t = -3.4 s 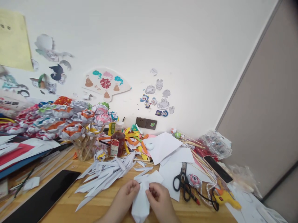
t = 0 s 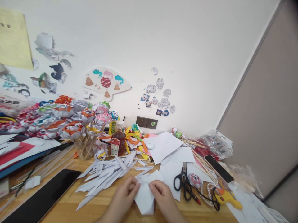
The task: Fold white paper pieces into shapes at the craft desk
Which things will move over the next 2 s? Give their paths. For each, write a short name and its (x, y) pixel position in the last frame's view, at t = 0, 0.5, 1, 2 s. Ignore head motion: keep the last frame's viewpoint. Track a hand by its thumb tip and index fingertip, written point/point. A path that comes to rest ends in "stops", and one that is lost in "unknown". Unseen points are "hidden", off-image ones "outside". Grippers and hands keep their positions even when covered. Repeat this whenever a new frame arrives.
folded white paper piece: (144, 198) (145, 189) stops
left hand: (141, 183)/(137, 189) (142, 182)/(139, 182) (141, 181)/(142, 181) (144, 184)/(141, 185)
right hand: (149, 185)/(149, 192) (152, 182)/(151, 188) (153, 182)/(149, 180) (152, 185)/(148, 184)

